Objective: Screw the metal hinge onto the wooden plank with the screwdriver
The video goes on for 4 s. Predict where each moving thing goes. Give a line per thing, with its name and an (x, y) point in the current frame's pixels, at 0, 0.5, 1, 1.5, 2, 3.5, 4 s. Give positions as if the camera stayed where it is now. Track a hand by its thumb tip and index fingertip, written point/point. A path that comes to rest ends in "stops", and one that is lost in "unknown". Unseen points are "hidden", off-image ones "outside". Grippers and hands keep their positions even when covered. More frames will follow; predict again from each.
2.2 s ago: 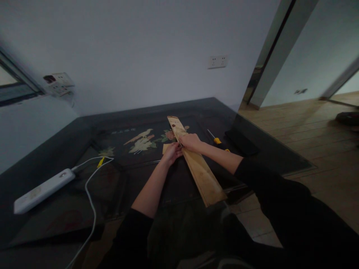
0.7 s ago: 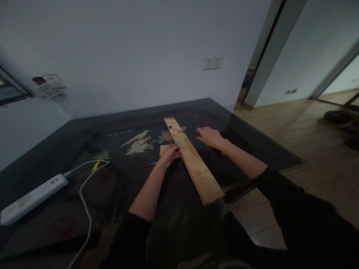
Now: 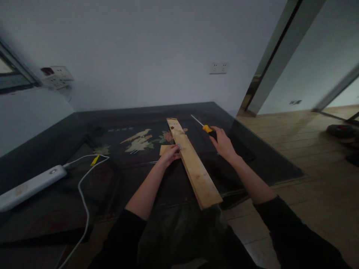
yellow and black screwdriver: (208, 130) (203, 130) (203, 132) (202, 132) (188, 125) (183, 124) (189, 124)
right hand: (210, 137)/(210, 129) (211, 123)/(213, 124) (211, 125)/(214, 125) (209, 124)/(213, 123) (189, 116)/(189, 110) (183, 120)/(176, 114) (183, 113)/(188, 112)

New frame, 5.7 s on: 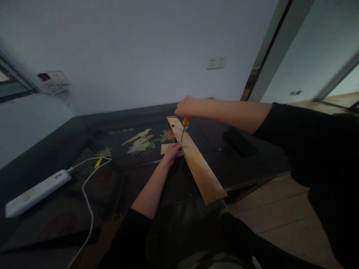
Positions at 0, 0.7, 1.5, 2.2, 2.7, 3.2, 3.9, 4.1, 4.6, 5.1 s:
yellow and black screwdriver: (186, 122) (186, 120) (207, 138) (205, 140) stops
right hand: (179, 118)/(182, 117) (189, 117)/(188, 117) (207, 139)/(209, 139) (203, 141)/(208, 139) (178, 138)/(182, 140) stops

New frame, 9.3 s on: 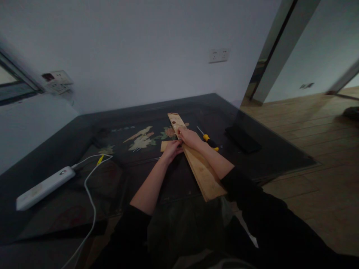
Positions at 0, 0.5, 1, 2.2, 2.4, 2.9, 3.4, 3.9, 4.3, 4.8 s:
left hand: (183, 141)/(183, 142) (183, 142)/(184, 142) (183, 144)/(185, 143) (178, 140)/(179, 133) (155, 139)/(157, 135) (136, 147)/(137, 145) (162, 139)/(164, 137) (181, 148)/(182, 146) stops
right hand: (178, 135)/(177, 134) (186, 130)/(182, 127) (185, 131)/(182, 128) (175, 134)/(177, 132) (177, 132)/(177, 131) (181, 135)/(180, 137) (179, 150)/(179, 135) (182, 154)/(178, 137) stops

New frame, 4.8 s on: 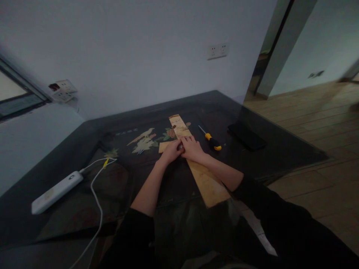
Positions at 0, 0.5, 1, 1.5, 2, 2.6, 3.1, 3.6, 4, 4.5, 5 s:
small metal hinge: (180, 147) (180, 145) (177, 142) (173, 140) (176, 141) (176, 140) (176, 139) (177, 139) stops
left hand: (182, 149)/(185, 145) (182, 148)/(183, 147) (180, 145)/(181, 145) (176, 138)/(173, 142) (178, 139)/(176, 142) (177, 140)/(177, 141) (175, 139)/(175, 143) (177, 142)/(177, 146) (177, 142)/(177, 145) (176, 139)/(175, 144) unknown
right hand: (183, 153)/(179, 137) (183, 155)/(178, 135) (183, 155)/(175, 135) (179, 147)/(177, 135) (173, 150)/(175, 139) (177, 146)/(176, 138) (178, 144)/(176, 138) (179, 145)/(174, 141) (180, 145)/(173, 141) (179, 146)/(174, 140) (177, 144)/(178, 145)

